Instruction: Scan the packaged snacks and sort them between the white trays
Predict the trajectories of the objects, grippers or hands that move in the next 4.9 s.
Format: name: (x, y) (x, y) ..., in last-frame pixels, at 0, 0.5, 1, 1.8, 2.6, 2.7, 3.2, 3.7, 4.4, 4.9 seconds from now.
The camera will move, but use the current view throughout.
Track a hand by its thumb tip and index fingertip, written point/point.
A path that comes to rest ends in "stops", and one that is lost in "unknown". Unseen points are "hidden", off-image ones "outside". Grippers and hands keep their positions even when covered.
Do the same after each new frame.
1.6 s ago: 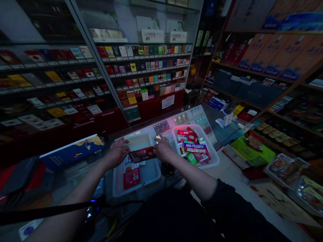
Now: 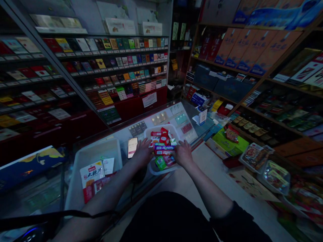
thin red snack stick: (165, 153) (165, 153) (169, 153) (150, 153) (144, 151) (144, 151) (143, 155) (123, 156) (89, 187) (92, 199)
left hand: (153, 154)/(154, 151) (159, 151)/(162, 151) (158, 154)/(163, 150) (140, 157)/(139, 155) (130, 152)/(132, 155) (130, 153)/(132, 155) (130, 155)/(132, 157) (108, 159)/(110, 159) (75, 183)/(78, 184) (95, 171)/(100, 163)
right hand: (172, 152)/(174, 148) (175, 153)/(176, 151) (177, 155)/(178, 151) (164, 152)/(164, 153) (157, 149)/(156, 149) (156, 150)/(155, 150) (156, 152)/(155, 152) (137, 153)/(136, 153) (103, 185)/(105, 182) (110, 176)/(111, 171)

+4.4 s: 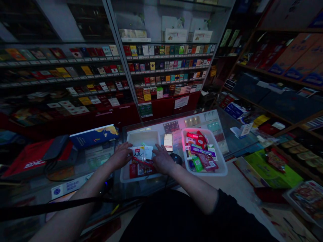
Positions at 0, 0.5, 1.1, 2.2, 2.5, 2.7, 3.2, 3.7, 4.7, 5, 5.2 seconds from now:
thin red snack stick: (142, 162) (143, 172) stops
thin purple snack stick: (202, 151) (202, 151) (202, 151) (202, 150) (204, 150) (205, 150) (201, 146) (190, 147) (180, 147) (169, 148) (158, 152)
left hand: (131, 156)/(132, 157) (147, 151)/(150, 146) (183, 148)/(186, 145) (198, 150)/(198, 145) (199, 153)/(199, 149) (197, 150)/(197, 149) (189, 143)/(190, 144) (178, 145)/(179, 146) (168, 146)/(169, 147) (156, 149)/(157, 149) (146, 154)/(147, 154)
right hand: (153, 165)/(153, 162) (159, 158)/(159, 155) (195, 151)/(195, 147) (215, 153)/(213, 149) (215, 154)/(214, 151) (217, 154)/(215, 153) (213, 150)/(210, 150) (202, 149)/(199, 150) (193, 147)/(190, 149) (181, 146)/(179, 147) (171, 148)/(169, 149)

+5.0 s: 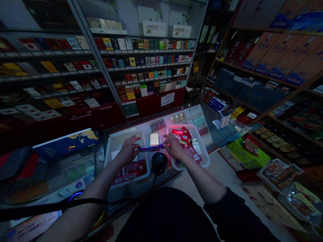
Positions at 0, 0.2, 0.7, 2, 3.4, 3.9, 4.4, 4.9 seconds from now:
thin purple snack stick: (151, 149) (141, 154) (123, 167) (133, 170) stops
square dark red snack pouch: (195, 155) (195, 155) (195, 155) (195, 155) (182, 141) (168, 141) (162, 141) (161, 141)
left hand: (139, 150)/(141, 151) (128, 158)/(130, 157) (109, 172)/(113, 172) (181, 154)/(181, 154) (178, 141)/(177, 143) (163, 140)/(165, 141) (156, 142)/(158, 143) (154, 143)/(156, 144)
right hand: (164, 144)/(162, 146) (154, 148)/(153, 149) (137, 166)/(138, 163) (198, 155)/(201, 155) (189, 148)/(190, 150) (176, 146)/(173, 145) (169, 147)/(168, 147) (169, 148)/(166, 146)

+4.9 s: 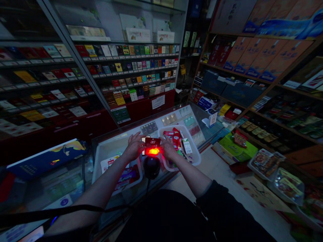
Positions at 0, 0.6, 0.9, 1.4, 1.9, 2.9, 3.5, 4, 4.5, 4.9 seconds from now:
square dark red snack pouch: (152, 145) (137, 147) (124, 155) (121, 169) (134, 172) stops
green snack packet: (177, 158) (177, 158) (177, 158) (177, 158) (177, 158) (178, 157) (173, 150) (164, 146) (159, 149) (157, 149)
left hand: (145, 147)/(147, 148) (129, 150)/(129, 153) (115, 161)/(116, 164) (110, 165)/(111, 162) (146, 154)/(146, 153) (172, 157)/(174, 157) (165, 151)/(167, 152) (154, 144)/(155, 146) (150, 148)/(152, 149) (148, 148)/(150, 150)
right hand: (161, 150)/(157, 149) (145, 150)/(145, 149) (132, 160)/(133, 156) (126, 167)/(127, 161) (154, 154)/(155, 151) (182, 151)/(178, 149) (181, 147)/(180, 147) (173, 142)/(172, 143) (167, 145)/(167, 146) (167, 145)/(166, 146)

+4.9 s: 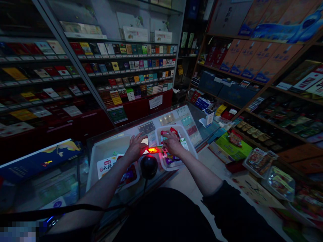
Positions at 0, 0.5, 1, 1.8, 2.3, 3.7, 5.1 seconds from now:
green snack packet: (154, 149) (154, 150) (151, 150) (109, 168) (106, 175) (106, 168) (106, 168)
small yellow, black and white snack packet: hidden hidden hidden hidden hidden (165, 151) (159, 148)
left hand: (146, 148)/(147, 150) (145, 148)/(147, 150) (141, 149)/(143, 150) (97, 163)/(99, 165) (104, 162)/(105, 162) (161, 145)/(163, 144) (152, 147)/(152, 148)
right hand: (164, 145)/(163, 146) (163, 145)/(163, 146) (159, 145)/(159, 147) (122, 169)/(121, 166) (117, 178)/(114, 172) (169, 155)/(169, 156) (165, 146)/(163, 146)

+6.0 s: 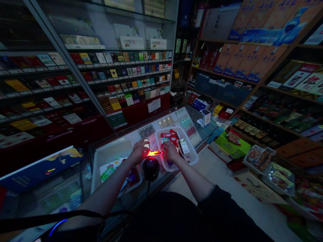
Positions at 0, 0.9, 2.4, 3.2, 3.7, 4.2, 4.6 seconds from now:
small yellow, black and white snack packet: (154, 153) (157, 152) (113, 189) (128, 183) (128, 183) (128, 183) hidden
white and red snack pouch: (171, 148) (171, 148) (171, 148) (168, 147) (167, 147) (172, 154) (166, 142)
left hand: (148, 152)/(150, 154) (151, 151)/(151, 153) (113, 172)/(113, 171) (165, 155)/(165, 153) (169, 149)/(166, 147) unknown
right hand: (162, 150)/(161, 151) (164, 150)/(163, 151) (124, 181)/(123, 178) (178, 150)/(177, 148) (173, 146)/(175, 145) (185, 156)/(184, 156) (180, 149)/(179, 150)

